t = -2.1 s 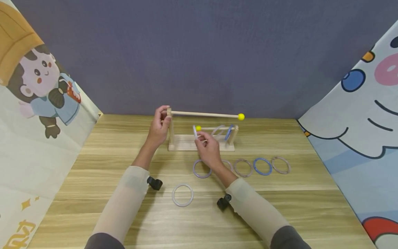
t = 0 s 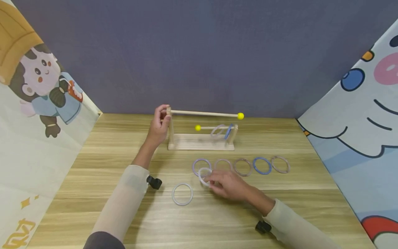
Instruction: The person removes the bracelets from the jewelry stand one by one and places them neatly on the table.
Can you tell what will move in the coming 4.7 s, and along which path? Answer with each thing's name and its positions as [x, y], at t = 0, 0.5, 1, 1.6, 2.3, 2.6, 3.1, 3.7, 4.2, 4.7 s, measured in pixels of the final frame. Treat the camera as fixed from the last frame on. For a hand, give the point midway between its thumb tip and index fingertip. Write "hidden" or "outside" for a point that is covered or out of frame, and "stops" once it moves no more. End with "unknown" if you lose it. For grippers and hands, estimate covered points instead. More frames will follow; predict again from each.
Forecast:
white bracelet: [206, 176] [207, 190] [210, 193] stops
right hand: [209, 186] [209, 199] [212, 205] [211, 201] [211, 155] [215, 141] [216, 135] [215, 134] [215, 133] [212, 133]

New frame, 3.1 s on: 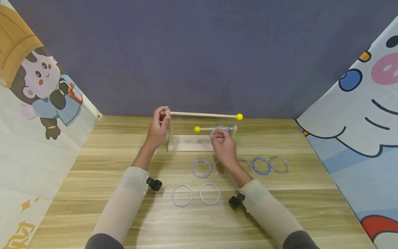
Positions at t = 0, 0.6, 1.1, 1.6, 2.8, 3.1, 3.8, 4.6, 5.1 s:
pale pink bracelet: [217, 132] [218, 132] [216, 131] [213, 130] [197, 131] [195, 132] [198, 141] [209, 155] [221, 168]
right hand: [216, 135] [214, 134] [214, 134] [211, 134] [196, 136] [195, 138] [199, 149] [209, 164] [221, 175]

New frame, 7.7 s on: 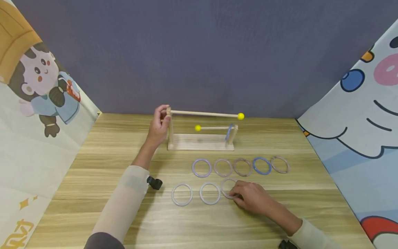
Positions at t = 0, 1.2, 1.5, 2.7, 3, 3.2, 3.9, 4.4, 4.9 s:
blue bracelet: [229, 132] [229, 132] [229, 132] [229, 131] [229, 131] [229, 131] [224, 129] [216, 129] [208, 129]
right hand: [234, 199] [236, 159] [237, 147] [228, 134] [229, 134] [228, 133] [223, 133] [216, 133] [208, 133]

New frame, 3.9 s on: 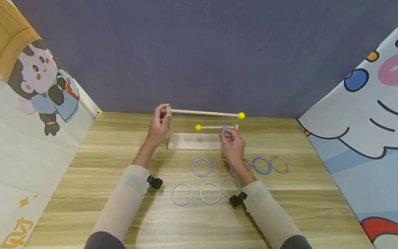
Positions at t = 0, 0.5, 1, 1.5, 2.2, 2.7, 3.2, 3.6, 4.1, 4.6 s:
blue bracelet: [225, 129] [217, 129] [208, 129] [199, 130] [199, 140] [211, 145] [223, 154] [236, 165] [247, 180] [255, 185]
right hand: [224, 133] [217, 133] [208, 133] [200, 134] [202, 145] [214, 153] [227, 161] [242, 173] [251, 188] [256, 195]

